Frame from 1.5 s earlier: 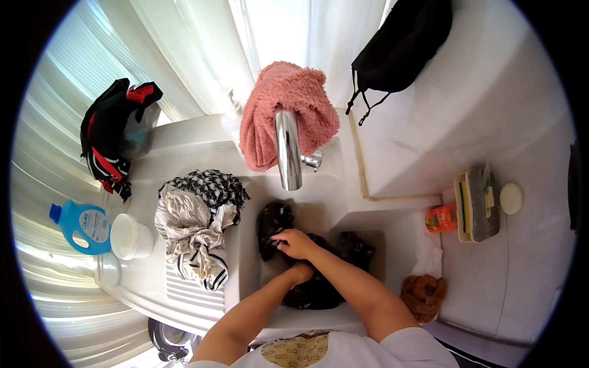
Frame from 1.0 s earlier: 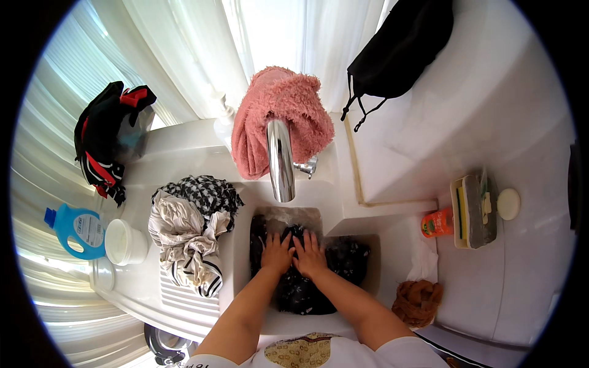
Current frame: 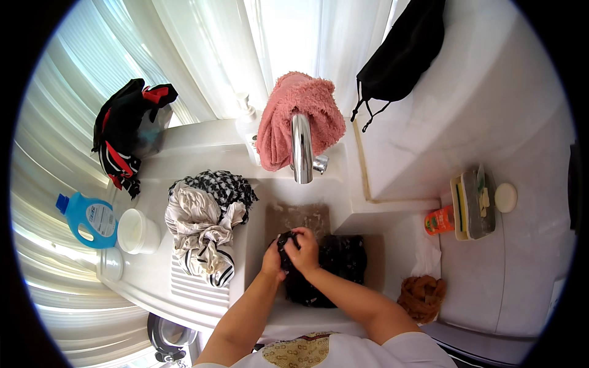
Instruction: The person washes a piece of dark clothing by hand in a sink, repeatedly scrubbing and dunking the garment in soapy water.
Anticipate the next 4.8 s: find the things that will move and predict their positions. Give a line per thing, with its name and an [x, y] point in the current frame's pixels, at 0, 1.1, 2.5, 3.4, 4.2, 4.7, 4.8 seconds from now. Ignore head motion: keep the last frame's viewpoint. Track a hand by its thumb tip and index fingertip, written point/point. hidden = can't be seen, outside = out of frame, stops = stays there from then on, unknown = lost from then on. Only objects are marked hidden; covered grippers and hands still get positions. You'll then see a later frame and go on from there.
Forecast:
black floral-print garment: [322, 270] [308, 269] [314, 272] [311, 257] [309, 261] [319, 265] [310, 266]
left hand: [276, 234]/[289, 236] [289, 225]/[282, 217] [281, 253]/[274, 244] [277, 255]/[274, 235] [292, 229]/[281, 222] [276, 234]/[291, 237] [280, 233]/[295, 238]
right hand: [286, 243]/[292, 245] [297, 234]/[307, 218] [316, 240]/[323, 240] [324, 248]/[319, 230] [303, 230]/[302, 214] [290, 252]/[291, 251] [304, 240]/[304, 239]

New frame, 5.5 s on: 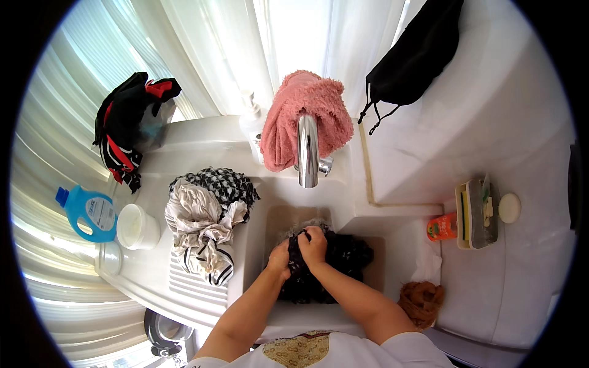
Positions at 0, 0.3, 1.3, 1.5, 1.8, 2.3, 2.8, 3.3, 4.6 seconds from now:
black floral-print garment: [322, 264] [322, 264] [322, 270] [310, 267] [327, 266] [309, 271] [310, 270] [303, 267] [322, 266]
left hand: [288, 237]/[297, 237] [287, 234]/[292, 238] [282, 232]/[291, 235] [285, 238]/[296, 239] [284, 236]/[296, 240] [287, 255]/[285, 255] [302, 281]/[303, 263] [286, 243]/[289, 219] [286, 230]/[295, 232]
right hand: [301, 234]/[305, 236] [293, 235]/[298, 239] [283, 255]/[289, 253] [307, 235]/[306, 238] [290, 251]/[295, 254] [303, 241]/[311, 238] [327, 266]/[321, 263] [294, 246]/[292, 224] [296, 233]/[300, 237]

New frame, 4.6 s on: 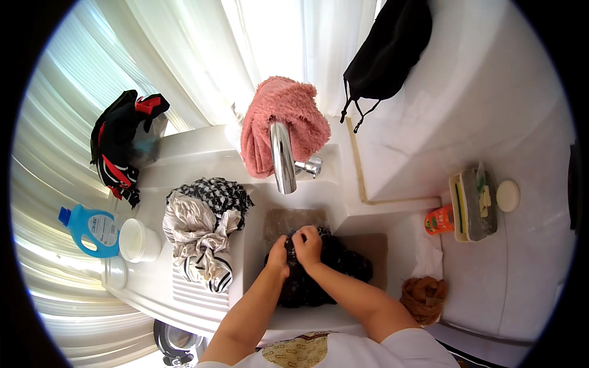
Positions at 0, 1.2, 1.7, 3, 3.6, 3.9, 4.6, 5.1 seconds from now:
black floral-print garment: [322, 267] [318, 271] [318, 262] [304, 274] [297, 274] [292, 267] [292, 269] [302, 277]
left hand: [284, 234]/[293, 235] [275, 229]/[285, 231] [276, 237]/[286, 241] [292, 253]/[285, 231] [279, 228]/[288, 232] [276, 245]/[283, 240] [282, 237]/[273, 241] [307, 262]/[288, 239]
right hand: [293, 236]/[297, 239] [285, 253]/[279, 246] [276, 249]/[284, 252] [299, 246]/[299, 225] [281, 256]/[289, 247] [275, 264]/[284, 260] [300, 225]/[308, 224] [306, 251]/[305, 237]

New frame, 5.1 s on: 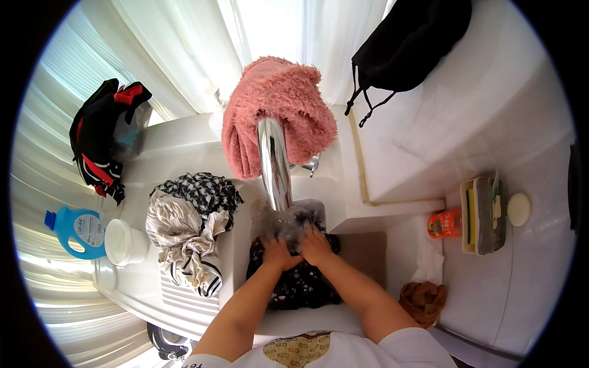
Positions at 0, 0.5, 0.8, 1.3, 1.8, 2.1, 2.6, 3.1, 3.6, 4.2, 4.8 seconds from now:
black floral-print garment: [296, 274] [297, 271] [296, 266] [302, 276] [299, 271] [301, 272] [303, 278] [308, 274] [303, 277] [308, 270] [313, 274]
left hand: [302, 259]/[281, 235] [286, 252]/[272, 252] [269, 234]/[272, 239] [275, 228]/[290, 233] [281, 234]/[275, 221] [280, 232]/[273, 219] [270, 230]/[281, 230] [270, 228]/[281, 230] [281, 244]/[276, 223] [261, 229]/[274, 229] [271, 226]/[278, 229]
right hand: [300, 248]/[300, 233] [285, 226]/[286, 218] [289, 223]/[299, 220] [289, 241]/[294, 244] [293, 229]/[294, 214] [292, 233]/[295, 219] [279, 244]/[286, 236] [277, 243]/[283, 239] [298, 243]/[296, 222] [266, 262]/[271, 254] [276, 246]/[282, 248]

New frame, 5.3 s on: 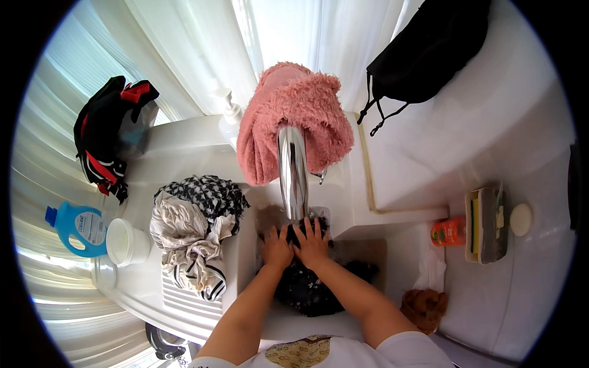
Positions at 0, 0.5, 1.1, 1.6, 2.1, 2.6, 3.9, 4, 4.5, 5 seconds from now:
black floral-print garment: [306, 279] [298, 277] [308, 285] [305, 280] [304, 282] [308, 287] [317, 282] [312, 289] [301, 274] [303, 277]
left hand: [290, 240]/[283, 227] [266, 220]/[286, 226] [279, 233]/[287, 238] [286, 241]/[282, 226] [261, 225]/[286, 225] [282, 231]/[289, 240] [268, 229]/[290, 238] [272, 231]/[291, 238] [271, 226]/[271, 226] [285, 235]/[278, 220]
right hand: [294, 245]/[296, 226] [283, 245]/[289, 233] [292, 241]/[293, 242] [295, 241]/[296, 225] [281, 248]/[288, 233] [288, 248]/[292, 245] [279, 265]/[287, 255] [286, 258]/[295, 251] [293, 225]/[302, 219] [295, 244]/[297, 227]

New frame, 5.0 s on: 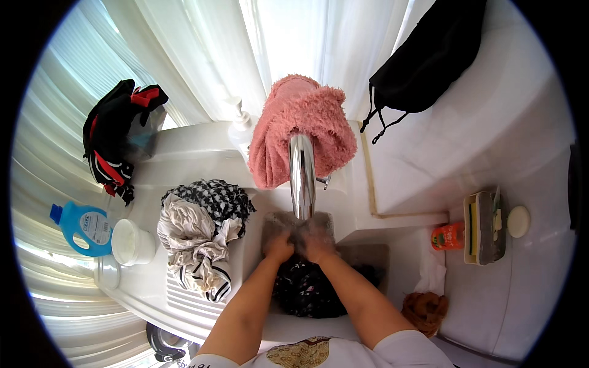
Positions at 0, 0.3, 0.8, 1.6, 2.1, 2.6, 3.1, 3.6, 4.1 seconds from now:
black floral-print garment: [306, 282] [306, 283] [314, 294] [305, 272] [307, 265] [307, 263] [311, 272] [326, 269] [306, 268]
left hand: [289, 241]/[283, 226] [269, 230]/[291, 232] [278, 238]/[293, 240] [281, 288]/[291, 270] [286, 254]/[275, 235] [292, 255]/[292, 229] [289, 246]/[302, 248] [288, 250]/[299, 253] [292, 241]/[280, 224]
right hand: [299, 249]/[301, 233] [287, 255]/[290, 243] [283, 261]/[289, 251] [313, 294]/[317, 290] [319, 258]/[318, 238] [305, 251]/[302, 226] [317, 259]/[307, 252] [299, 248]/[305, 253] [305, 228]/[312, 218]

